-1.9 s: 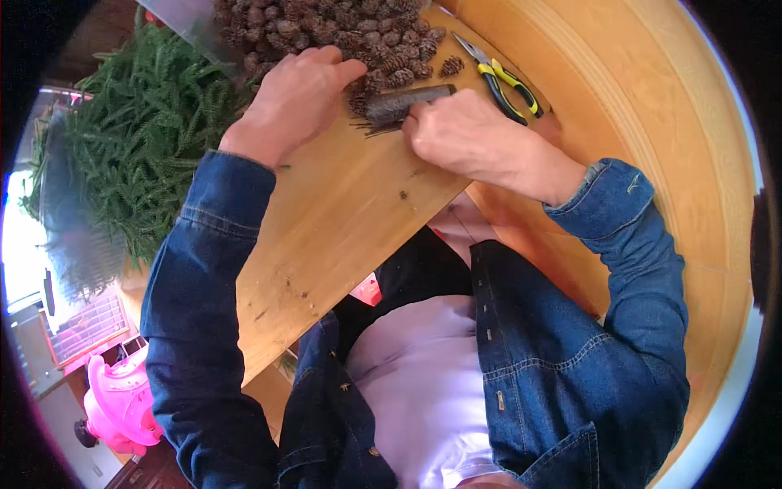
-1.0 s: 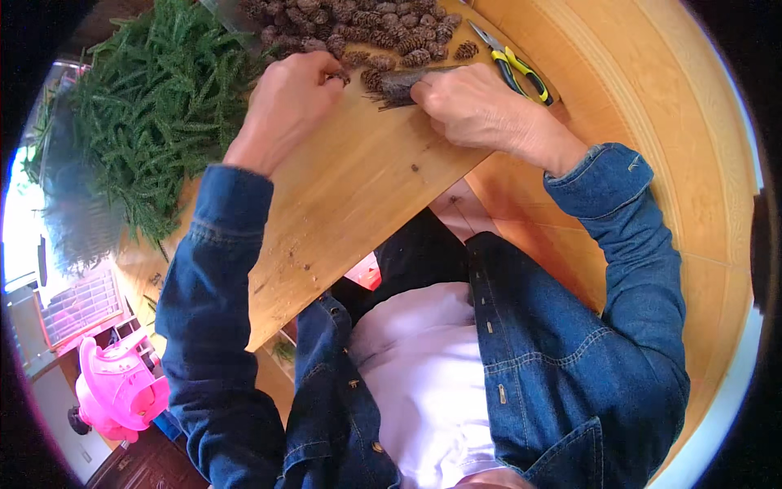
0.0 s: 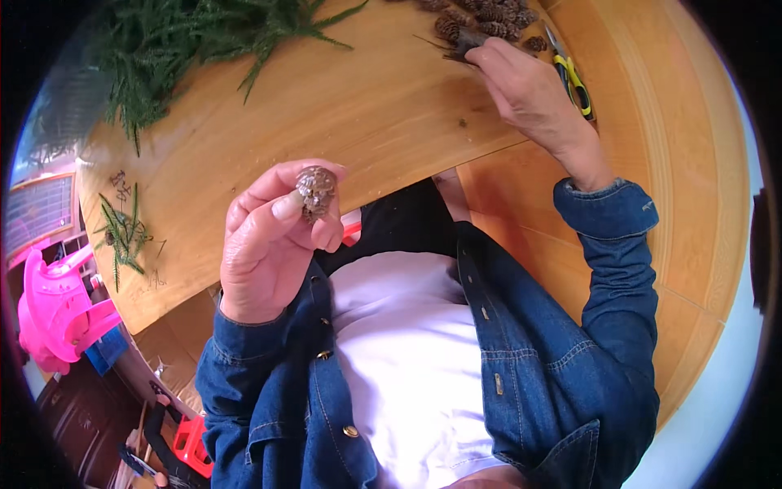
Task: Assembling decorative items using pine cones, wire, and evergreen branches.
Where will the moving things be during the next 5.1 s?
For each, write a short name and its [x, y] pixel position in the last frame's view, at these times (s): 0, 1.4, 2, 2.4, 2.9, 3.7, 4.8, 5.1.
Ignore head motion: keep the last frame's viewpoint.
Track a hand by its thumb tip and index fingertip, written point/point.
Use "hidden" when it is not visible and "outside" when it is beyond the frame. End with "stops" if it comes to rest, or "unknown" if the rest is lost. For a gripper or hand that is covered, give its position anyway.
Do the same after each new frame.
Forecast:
small brown pine cone: [315, 191] [306, 194] [322, 198] [323, 199] [312, 208] [368, 216] [361, 237] [358, 231]
short thin brown wire: hidden [298, 192] [301, 189] [305, 184] [319, 208] [364, 201] [353, 218] [347, 213]
left hand: [288, 201]/[328, 171] [309, 214]/[290, 181] [310, 211]/[312, 171] [301, 199]/[316, 173] [280, 203]/[308, 188] [379, 225]/[377, 204] [354, 237]/[377, 216] [343, 227]/[367, 206]
right hand: [485, 73]/[479, 64] [354, 211]/[346, 205] [358, 204]/[327, 183] [351, 203]/[336, 187] [357, 224]/[355, 215] [425, 239]/[411, 229] [364, 172]/[372, 176] [387, 256]/[386, 235]

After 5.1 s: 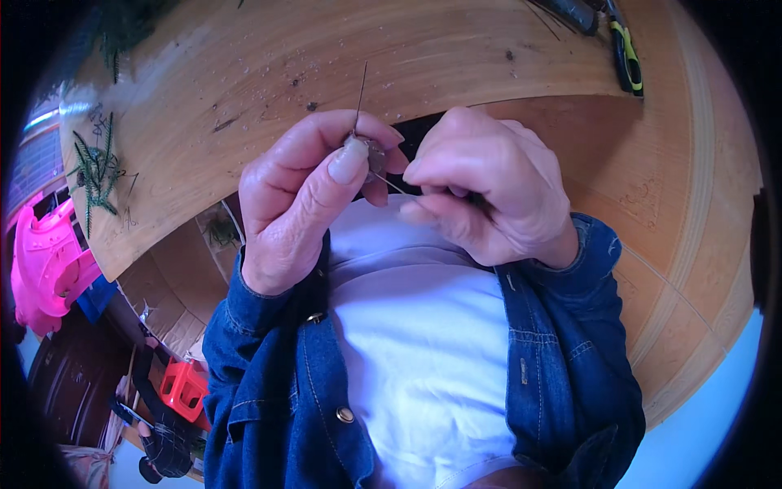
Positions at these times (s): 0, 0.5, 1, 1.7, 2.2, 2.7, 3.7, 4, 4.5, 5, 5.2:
small brown pine cone: [368, 159] [389, 169] [380, 174] hidden hidden [373, 164] [349, 207] [344, 195] [367, 197] [376, 115] [329, 105]
short thin brown wire: [357, 133] [386, 138] [386, 111] [360, 104] [340, 99] [377, 110] hidden hidden hidden [389, 64] [341, 73]
left hand: [349, 150]/[384, 130] [393, 181]/[392, 141] [384, 180]/[386, 145] [367, 145]/[367, 118] [340, 148]/[339, 120] [357, 165]/[383, 155] [325, 214]/[374, 193] [329, 199]/[372, 198] [371, 213]/[385, 187] [358, 129]/[370, 95] [336, 121]/[335, 81]
right hand: [405, 197]/[409, 167] [414, 147]/[424, 157] [366, 122]/[403, 154] [342, 90]/[381, 112] [338, 135]/[333, 104] [359, 135]/[377, 135] [367, 206]/[360, 179] [395, 183]/[367, 173] [402, 194]/[437, 193] [386, 96]/[430, 109] [408, 93]/[418, 104]

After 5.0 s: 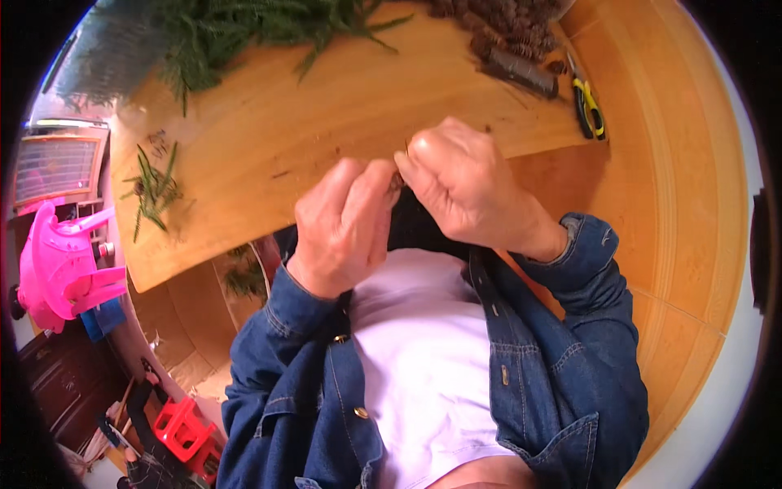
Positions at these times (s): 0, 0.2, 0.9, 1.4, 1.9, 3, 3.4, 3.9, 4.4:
small brown pine cone: [396, 181] [367, 173] [357, 155] [351, 177] [358, 165] [380, 199] [378, 152] [417, 87] [410, 136]
short thin brown wire: [404, 148] [375, 152] [362, 129] [350, 154] [357, 142] [372, 181] [375, 124] [390, 117] [407, 111]
green evergreen sprig: hidden hidden hidden hidden hidden [204, 39] [221, 86] [299, 132] [278, 130]
left hand: [384, 190]/[393, 168] [370, 184]/[372, 157] [338, 146]/[335, 129] [324, 139]/[327, 148] [330, 137]/[323, 146] [195, 16]/[198, 28] [185, 104]/[192, 109] [268, 148]/[284, 146] [249, 160]/[264, 148]
right hand: [403, 168]/[430, 176] [416, 167]/[423, 174] [372, 146]/[358, 144] [356, 176]/[343, 160] [357, 182]/[348, 164] [378, 217]/[374, 201] [378, 164]/[367, 142] [432, 77]/[405, 64] [418, 134]/[393, 112]

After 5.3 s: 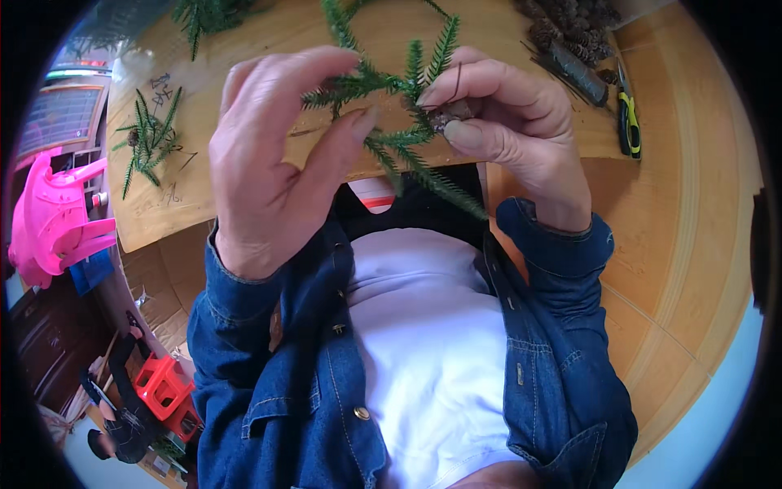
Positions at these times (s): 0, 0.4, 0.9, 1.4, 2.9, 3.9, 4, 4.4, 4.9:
small brown pine cone: [451, 116] [479, 96] [372, 132] [378, 130] [368, 133] [359, 147] [359, 158] [357, 181] [360, 203]
short thin brown wire: [456, 89] [484, 64] [350, 107] [347, 107] [321, 96] [335, 100] [337, 104] [345, 107] [350, 113]
green evergreen sprig: [393, 104] [370, 105] [334, 101] [334, 101] [369, 88] [374, 120] [382, 136] [384, 159] [385, 175]
left hand: [337, 101]/[333, 49] [313, 98]/[306, 88] [287, 105]/[283, 97] [294, 113]/[288, 100] [330, 122]/[331, 106] [340, 122]/[338, 111] [340, 124]/[338, 114] [349, 130]/[352, 123] [347, 137]/[342, 130]
right hand: [455, 139]/[427, 99] [479, 118]/[467, 69] [371, 153]/[369, 113] [375, 145]/[375, 114] [368, 143]/[362, 111] [378, 110]/[376, 23] [376, 109]/[369, 47] [367, 124]/[354, 107] [366, 130]/[358, 121]

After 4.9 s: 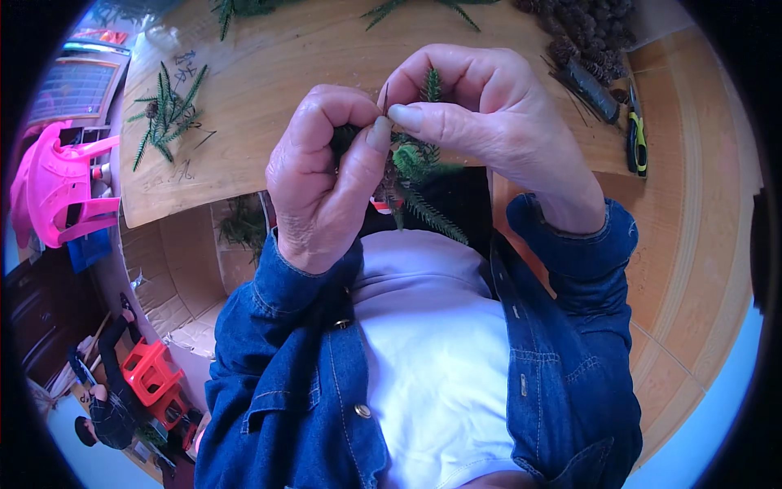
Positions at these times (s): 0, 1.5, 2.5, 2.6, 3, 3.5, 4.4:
small brown pine cone: [386, 189] [373, 196] [369, 198] [363, 195] hidden hidden hidden
short thin brown wire: [386, 101] [381, 120] hidden hidden hidden hidden [416, 119]
green evergreen sprig: [413, 165] [402, 177] [398, 196] [393, 197] [395, 207] [395, 206] [421, 171]
left hand: [380, 125]/[376, 118] [370, 138]/[357, 108] [377, 151]/[379, 99] [382, 144]/[388, 92] [376, 172]/[376, 164] [382, 175]/[384, 145] [406, 153]/[405, 131]
right hand: [402, 118]/[392, 110] [396, 122]/[387, 120] [403, 160]/[405, 147] [406, 157]/[408, 148] [401, 163]/[405, 146] [403, 166]/[420, 153] [429, 120]/[423, 91]

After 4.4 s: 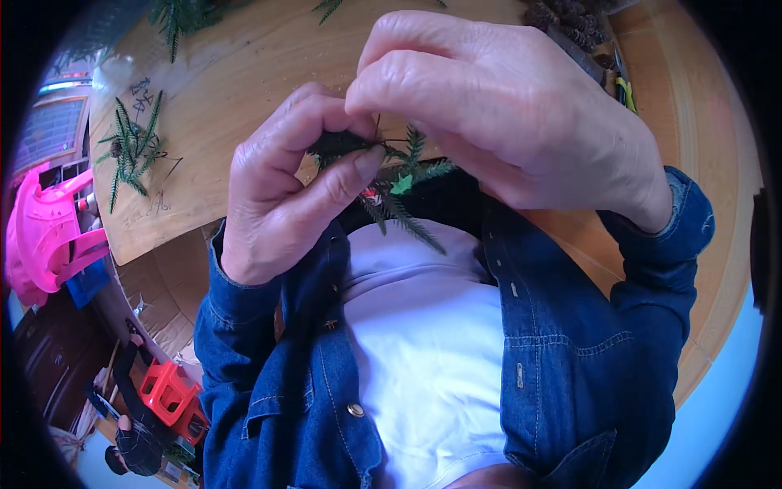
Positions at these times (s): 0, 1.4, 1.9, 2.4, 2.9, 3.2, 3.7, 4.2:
small brown pine cone: hidden hidden hidden [358, 123] [353, 123] [362, 122] [332, 118] [342, 133]
short thin brown wire: [378, 125] hidden hidden [347, 82] [350, 75] [366, 61] [330, 60] [338, 73]
green evergreen sprig: [393, 177] [384, 171] [377, 115] [387, 121] [377, 130] [395, 135] [362, 125] [376, 139]
yellow and black needle-nose pliers: [624, 89] [624, 89] [624, 89] [621, 94] [672, 155] [570, 111] [453, 119] [455, 123]
left hand: [374, 160]/[370, 135] [364, 153]/[367, 127] [341, 126]/[343, 103] [344, 102]/[345, 84] [337, 99]/[342, 85] [355, 87]/[361, 76] [319, 77]/[328, 68] [327, 88]/[339, 81]
right hand: [390, 130]/[376, 100] [414, 133]/[430, 116] [527, 87]/[527, 103] [617, 112]/[629, 115] [678, 201]/[657, 183] [551, 197]/[548, 171] [479, 178]/[467, 153] [490, 183]/[460, 151]

